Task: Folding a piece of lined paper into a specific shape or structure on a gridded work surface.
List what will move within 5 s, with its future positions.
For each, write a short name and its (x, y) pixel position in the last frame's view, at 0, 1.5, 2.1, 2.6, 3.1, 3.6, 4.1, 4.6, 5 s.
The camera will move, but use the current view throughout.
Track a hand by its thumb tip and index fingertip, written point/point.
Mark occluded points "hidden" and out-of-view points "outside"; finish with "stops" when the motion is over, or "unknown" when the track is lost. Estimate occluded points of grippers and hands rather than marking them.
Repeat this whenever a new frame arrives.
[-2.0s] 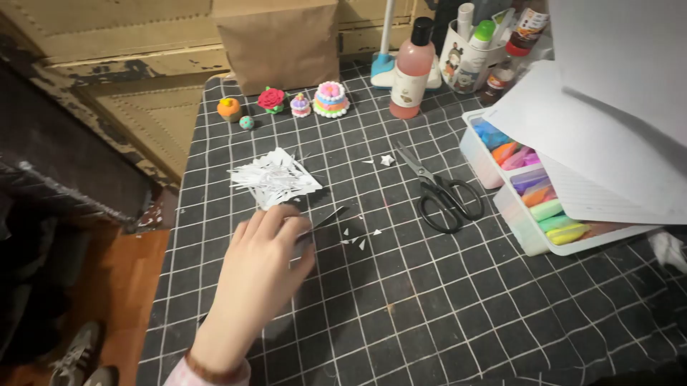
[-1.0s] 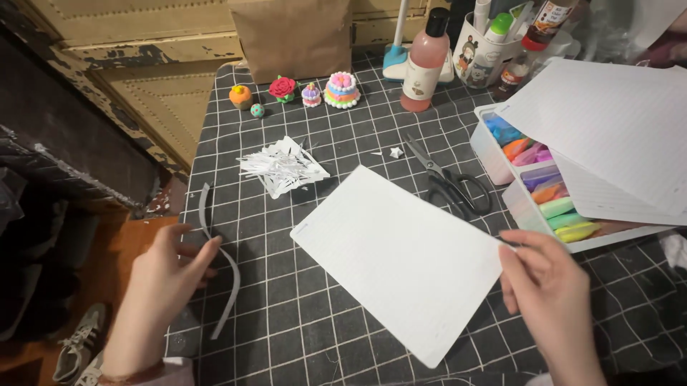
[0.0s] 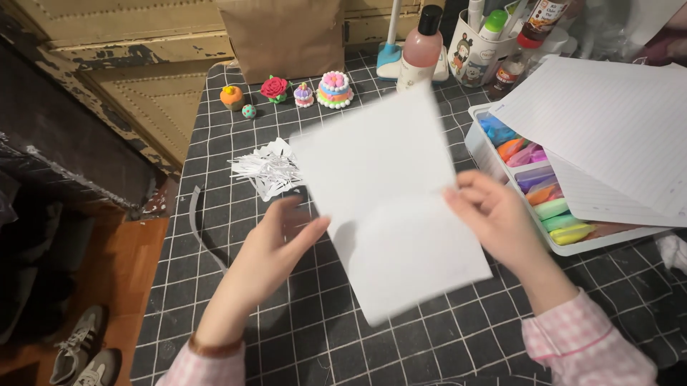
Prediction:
white lined paper sheet: (392, 204) (376, 270) (371, 251) (373, 258) stops
left hand: (332, 218)/(298, 202) (325, 300)/(354, 278) (340, 296)/(347, 277) (339, 319)/(347, 300) (349, 328)/(344, 315) (343, 299)/(331, 307) (345, 307)/(317, 321) (346, 312)/(323, 319) (325, 307)/(357, 262)
right hand: (447, 199)/(442, 191) (458, 290)/(409, 271) (431, 288)/(426, 279) (428, 306)/(419, 295) (425, 316)/(420, 295) (426, 284)/(448, 297) (425, 299)/(449, 306) (423, 301)/(449, 305) (421, 300)/(408, 261)

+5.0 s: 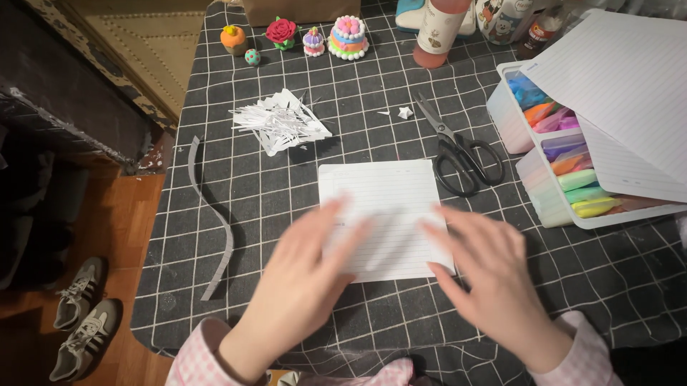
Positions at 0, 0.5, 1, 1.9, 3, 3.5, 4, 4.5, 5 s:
white lined paper sheet: (383, 222) (384, 221) (385, 223) (380, 238) (385, 248) (385, 250) (384, 249) (389, 249) (385, 244)
left hand: (333, 269)/(371, 224) (360, 282)/(389, 266) (359, 283)/(388, 268) (365, 275)/(361, 280) (363, 281)/(359, 280) (383, 260)/(388, 224) (392, 268)/(389, 222) (378, 271)/(347, 213) (351, 276)/(318, 208)
right hand: (433, 267)/(423, 226) (416, 208)/(406, 191) (391, 183)/(395, 175) (373, 250)/(374, 250) (412, 280)/(405, 240) (413, 281)/(403, 261) (374, 280)/(381, 222) (434, 256)/(442, 212) (423, 272)/(416, 245)

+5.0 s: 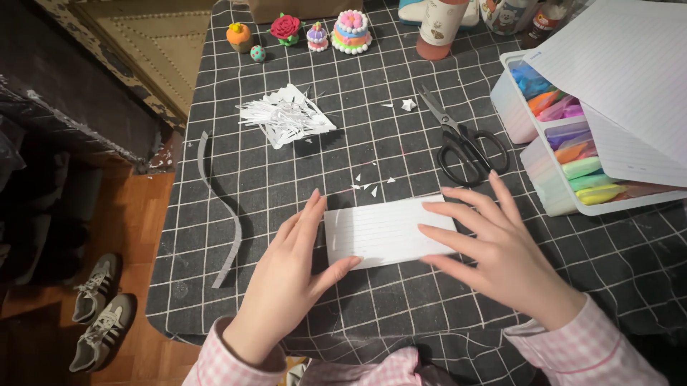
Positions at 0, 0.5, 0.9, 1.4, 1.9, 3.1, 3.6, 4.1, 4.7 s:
white lined paper sheet: (390, 232) (398, 214) (404, 196) (412, 192) (409, 214) (398, 218) (390, 223) (391, 225) (390, 208)
left hand: (356, 263)/(323, 198) (357, 236)/(341, 214) (378, 232)/(361, 186) (389, 242)/(389, 179) (367, 278)/(377, 256) (348, 214)/(314, 164) (314, 178)/(339, 160) (352, 206)/(337, 169) (366, 197)/(356, 171)
right hand: (427, 259)/(420, 233) (441, 184)/(439, 184) (441, 165)/(444, 160) (442, 170)/(452, 129) (448, 179)/(452, 153) (431, 196)/(428, 176) (426, 166)/(406, 172) (385, 207)/(401, 185) (414, 180)/(403, 165)

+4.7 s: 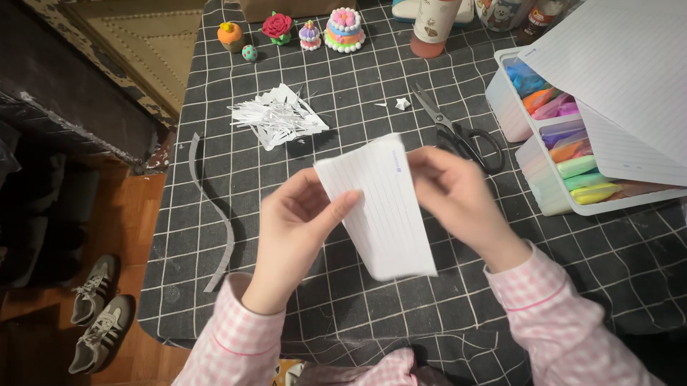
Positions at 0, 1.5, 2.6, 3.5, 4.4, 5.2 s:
left hand: (355, 198)/(345, 171) (365, 280)/(364, 283) (390, 258)/(352, 260) (346, 263)/(338, 221) (351, 193)/(355, 170) (348, 189)/(354, 175)
right hand: (405, 180)/(395, 165) (414, 263)/(418, 262) (410, 253)/(422, 257) (416, 257)/(432, 226) (386, 184)/(386, 162) (385, 181)/(377, 175)

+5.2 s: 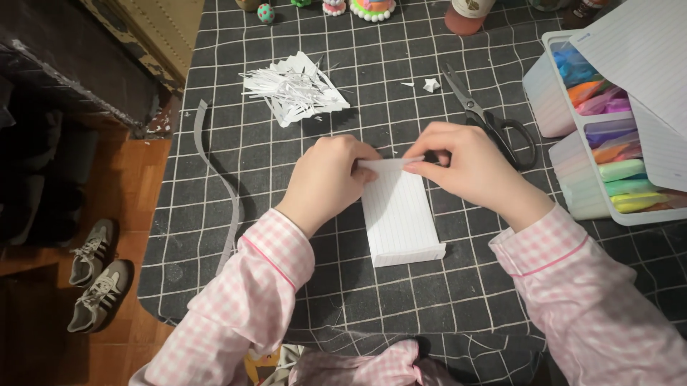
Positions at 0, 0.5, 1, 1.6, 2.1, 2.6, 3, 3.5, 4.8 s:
left hand: (370, 174)/(377, 160) (361, 180)/(378, 178) (361, 180)/(377, 176) (354, 198)/(383, 173) (369, 214)/(397, 191) (388, 279)/(376, 252) (388, 269)/(374, 249) (387, 261)/(368, 246) (383, 271)/(373, 239)
right hand: (410, 169)/(403, 161) (421, 175)/(411, 179) (422, 177)/(412, 183) (430, 184)/(410, 182) (415, 270)/(418, 253) (410, 250)/(420, 249) (411, 264)/(421, 257) (410, 256)/(422, 250) (434, 252)/(451, 216)

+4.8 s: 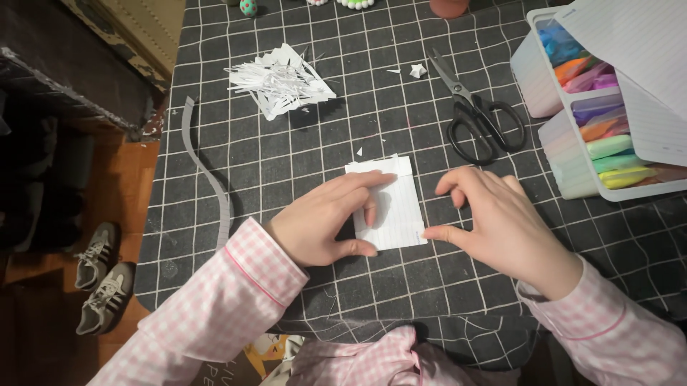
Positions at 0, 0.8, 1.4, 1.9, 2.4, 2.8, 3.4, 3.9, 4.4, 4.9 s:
white lined paper sheet: (390, 205) (401, 134) (403, 103) (419, 78) (419, 67) (400, 58) (389, 108) (396, 114) (395, 116) (419, 98)
left hand: (374, 257)/(362, 226) (376, 120)/(359, 100) (370, 77)/(352, 53) (355, 59)/(361, 65) (337, 46)/(358, 63) (348, 40)/(351, 64) (425, 109)/(387, 55) (435, 130)/(399, 62) (435, 121)/(407, 70) (393, 81)/(389, 86)
right hand: (425, 237)/(441, 200) (449, 144)/(444, 157) (450, 105)/(440, 113) (505, 88)/(491, 78) (477, 75)/(480, 81) (461, 90)/(470, 84) (411, 159)/(413, 109) (410, 159)/(409, 113) (421, 146)/(414, 114) (477, 94)/(473, 95)

